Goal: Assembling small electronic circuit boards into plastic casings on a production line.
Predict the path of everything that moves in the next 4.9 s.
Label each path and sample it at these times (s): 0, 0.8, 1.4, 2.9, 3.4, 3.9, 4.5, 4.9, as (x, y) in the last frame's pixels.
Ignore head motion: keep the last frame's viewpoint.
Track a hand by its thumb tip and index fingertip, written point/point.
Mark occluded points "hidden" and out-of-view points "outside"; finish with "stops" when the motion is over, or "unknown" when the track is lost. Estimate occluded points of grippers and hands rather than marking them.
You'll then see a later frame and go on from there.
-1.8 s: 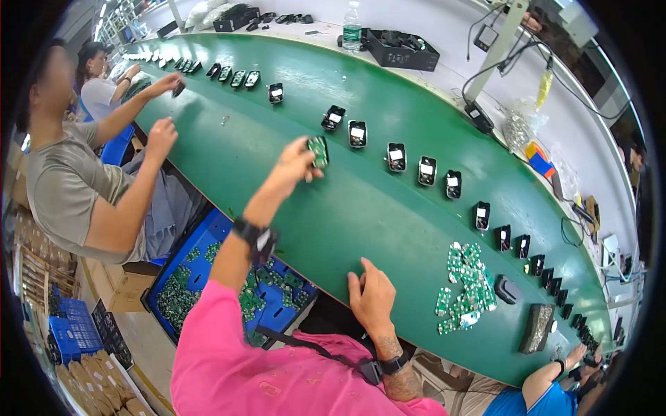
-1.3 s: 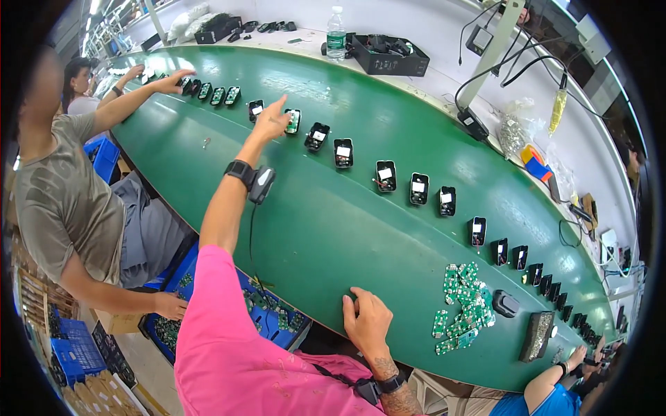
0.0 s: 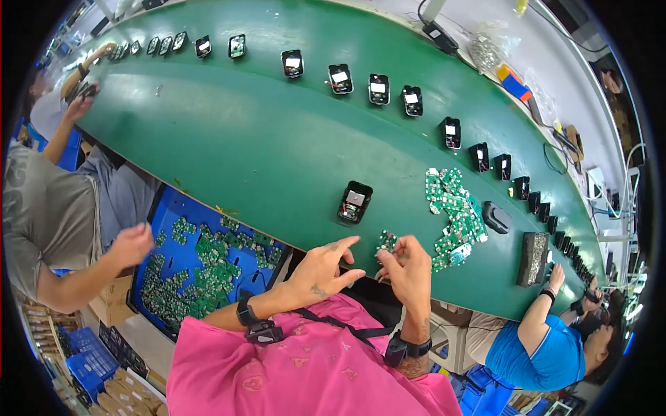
black plastic casing: (355, 202) (355, 202) (358, 205) (389, 245) (401, 247) (407, 251) (411, 257) (408, 263)
small green circuit board: (387, 244) (348, 217) (354, 204) (376, 252) (398, 257) (408, 256) (409, 266) (400, 275)
left hand: (359, 271)/(358, 251) (326, 213)/(327, 218) (337, 196)/(345, 181) (388, 260)/(395, 227) (391, 264)/(406, 233) (389, 265)/(419, 240) (392, 274)/(425, 244) (391, 283)/(421, 244)
right hand: (383, 256)/(393, 250) (360, 223)/(369, 222) (364, 209)/(371, 213) (388, 248)/(392, 244) (406, 266)/(409, 264) (406, 271)/(407, 268) (408, 278)/(410, 278) (407, 284)/(408, 283)

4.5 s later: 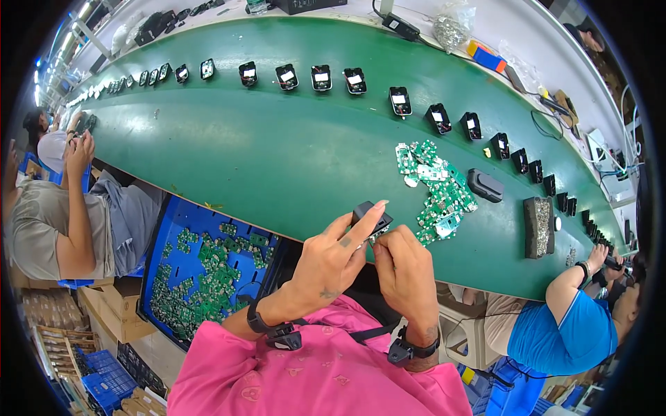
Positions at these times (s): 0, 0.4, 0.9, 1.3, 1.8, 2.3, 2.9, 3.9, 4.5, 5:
black plastic casing: (371, 218) (368, 227) (365, 242) (357, 261) (361, 273) (360, 278) (386, 275) (422, 316) (409, 305) (387, 290)
small green circuit board: (377, 233) (365, 247) (360, 266) (354, 284) (362, 294) (356, 296) (391, 283) (430, 327) (413, 310) (388, 293)
left hand: (360, 244)/(381, 201) (360, 253)/(377, 203) (359, 262)/(374, 216) (354, 276)/(371, 233) (361, 284)/(377, 246) (362, 293)/(368, 247) (372, 282)/(381, 242) (388, 279)/(416, 258) (382, 281)/(396, 249) (371, 285)/(388, 257)
right hand: (379, 246)/(381, 246) (379, 254)/(379, 251) (377, 263)/(380, 263) (372, 274)/(374, 273) (374, 282)/(376, 280) (384, 274)/(387, 277) (382, 262)/(376, 265) (417, 291)/(409, 290) (410, 291)/(407, 290) (394, 277)/(390, 281)

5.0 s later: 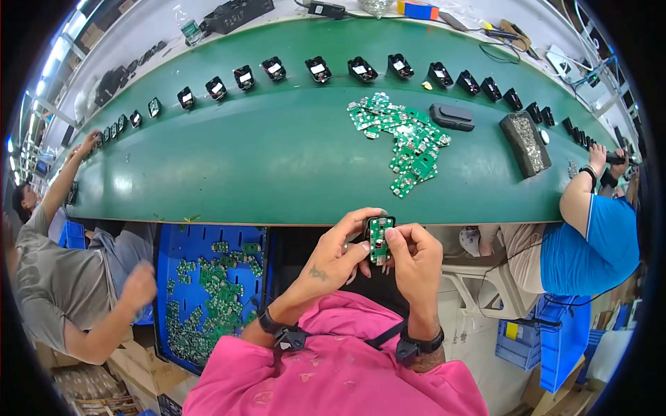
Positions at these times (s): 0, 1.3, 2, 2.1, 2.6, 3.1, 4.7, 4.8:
black plastic casing: (380, 239) (361, 198) (162, 107) (167, 106) (157, 104) stops
small green circuit board: (380, 240) (360, 197) (162, 107) (167, 105) (157, 103) stops
black plastic casing: (215, 88) (215, 88) (215, 88) (215, 88) (207, 83) (332, 172) (350, 161) (350, 161)
left hand: (366, 245)/(375, 212) (351, 211)/(355, 186) (163, 111)/(163, 108) (165, 108)/(165, 106) (214, 102)/(198, 84) (325, 203)/(324, 148) (305, 213)/(308, 202) (312, 210)/(313, 197)
right hand: (389, 230)/(387, 238) (368, 200)/(368, 181) (307, 201)/(310, 194) (309, 203)/(311, 197) (300, 202)/(304, 197) (401, 166)/(423, 183) (365, 176)/(371, 184) (369, 174)/(375, 180)

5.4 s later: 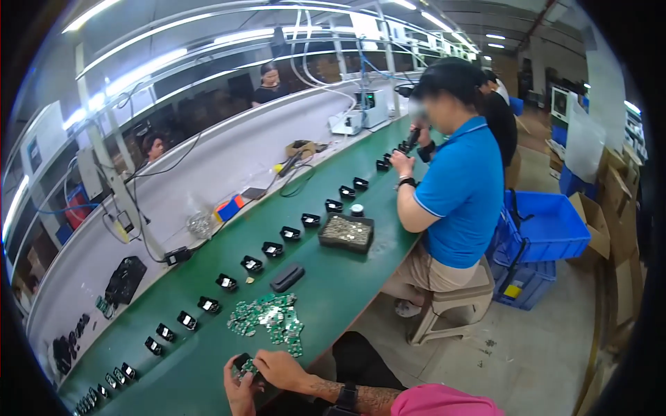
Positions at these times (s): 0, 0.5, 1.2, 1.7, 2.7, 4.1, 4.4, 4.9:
black plastic casing: (242, 363) (258, 377) (283, 413) (270, 394) (266, 392) (254, 375) stops
small green circuit board: (250, 368) (257, 386) outside (268, 402) (266, 397) (261, 381) stops
left hand: (252, 375)/(240, 358) (266, 386)/(256, 370) outside/(279, 404) (276, 402)/(258, 386) (273, 401)/(256, 386) (262, 390)/(241, 374) stops
right hand: (254, 359)/(260, 361) (264, 385)/(264, 380) (285, 415)/(289, 412) (275, 398)/(271, 391) (272, 396)/(272, 398) (268, 381)/(270, 381) stops

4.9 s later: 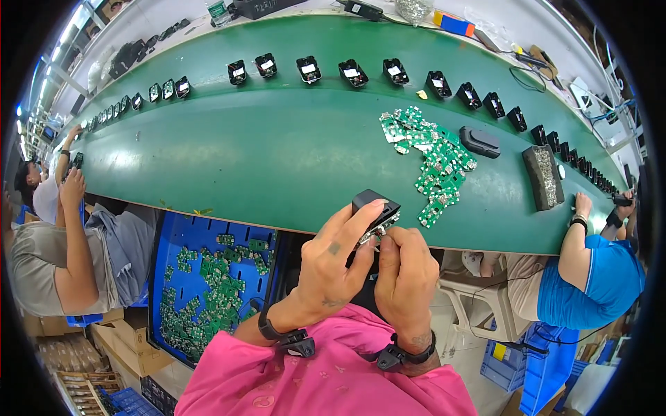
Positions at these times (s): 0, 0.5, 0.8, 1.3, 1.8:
black plastic casing: (376, 210) (378, 215) (374, 216) (364, 219) (363, 213)

